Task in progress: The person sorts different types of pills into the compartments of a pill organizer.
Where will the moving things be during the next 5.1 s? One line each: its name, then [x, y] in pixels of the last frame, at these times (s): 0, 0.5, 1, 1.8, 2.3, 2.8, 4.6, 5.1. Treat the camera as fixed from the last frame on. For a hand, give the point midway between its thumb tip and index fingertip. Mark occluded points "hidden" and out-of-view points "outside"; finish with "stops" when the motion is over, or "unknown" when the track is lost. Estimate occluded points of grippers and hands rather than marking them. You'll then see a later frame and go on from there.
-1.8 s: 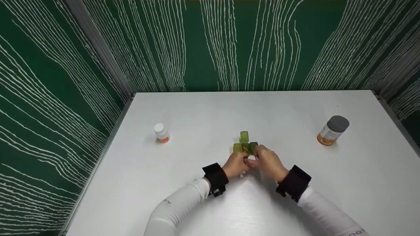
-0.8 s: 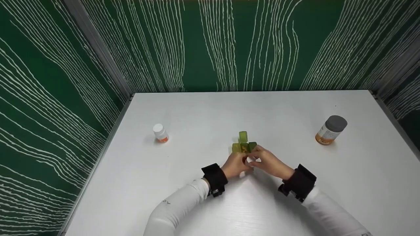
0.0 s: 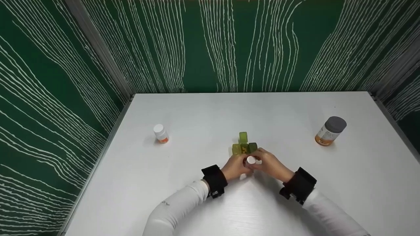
small white pill bottle: [250, 162] [275, 139] [301, 134] stops
right hand: [258, 161] [283, 139] [310, 131] [303, 124] [260, 136] [256, 133] [254, 154] [253, 154]

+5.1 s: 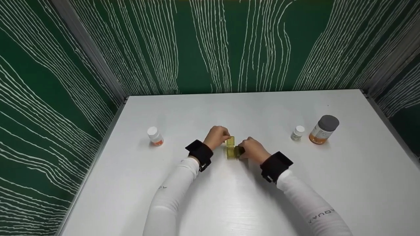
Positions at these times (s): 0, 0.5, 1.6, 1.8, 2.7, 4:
white pill bottle with orange label: [156, 138] [156, 138] [157, 137] [159, 138] [234, 165] [239, 174]
white bottle cap: [152, 131] [152, 131] [155, 131] [157, 132] [237, 158] [243, 168]
left hand: [239, 138] [229, 134] [166, 136] [171, 137] [243, 163] [250, 173]
right hand: [248, 154] [248, 153] [292, 151] [295, 153] [244, 158] [249, 167]

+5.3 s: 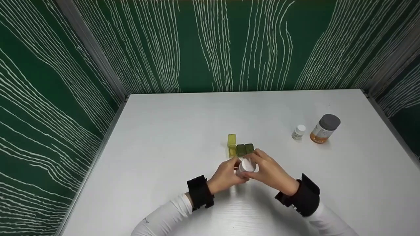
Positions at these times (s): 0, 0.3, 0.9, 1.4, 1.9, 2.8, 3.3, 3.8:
white bottle cap: [248, 165] [248, 165] [246, 165] [246, 163] [246, 163] [271, 146] [278, 149] [279, 148]
right hand: [251, 166] [251, 164] [251, 166] [249, 163] [249, 163] [278, 145] [287, 148] [268, 155]

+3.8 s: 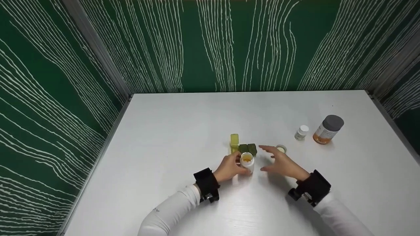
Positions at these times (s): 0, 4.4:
white pill bottle with orange label: [247, 163] [242, 146]
left hand: [256, 165] [241, 153]
right hand: [270, 156] [254, 139]

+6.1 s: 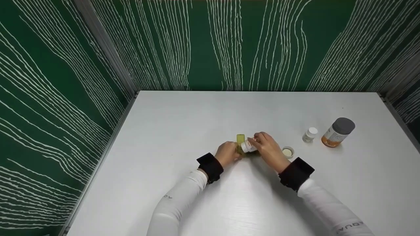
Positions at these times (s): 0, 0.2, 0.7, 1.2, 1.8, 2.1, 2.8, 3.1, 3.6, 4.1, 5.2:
white pill bottle with orange label: [249, 146] [250, 147] [249, 147] [249, 147] [249, 147] [249, 145] [251, 146] [253, 144] [256, 144] [260, 149] [255, 169]
left hand: [246, 154] [246, 155] [247, 154] [246, 153] [247, 154] [246, 154] [247, 155] [247, 154] [247, 153] [233, 149] [250, 149]
right hand: [263, 140] [263, 141] [263, 141] [262, 140] [263, 140] [262, 140] [264, 141] [265, 144] [265, 144] [268, 149] [263, 170]

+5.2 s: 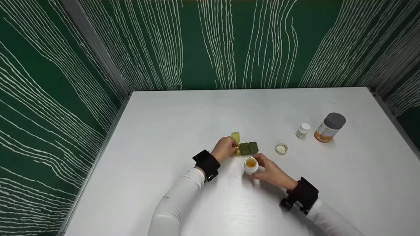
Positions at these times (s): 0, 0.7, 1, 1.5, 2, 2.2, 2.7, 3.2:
white pill bottle with orange label: [251, 167] [247, 162] stops
white bottle cap: [281, 149] [281, 149] [281, 149] [277, 148] [273, 147] [265, 141] [249, 153] [247, 156]
left hand: [245, 146] [249, 160] [254, 160] stops

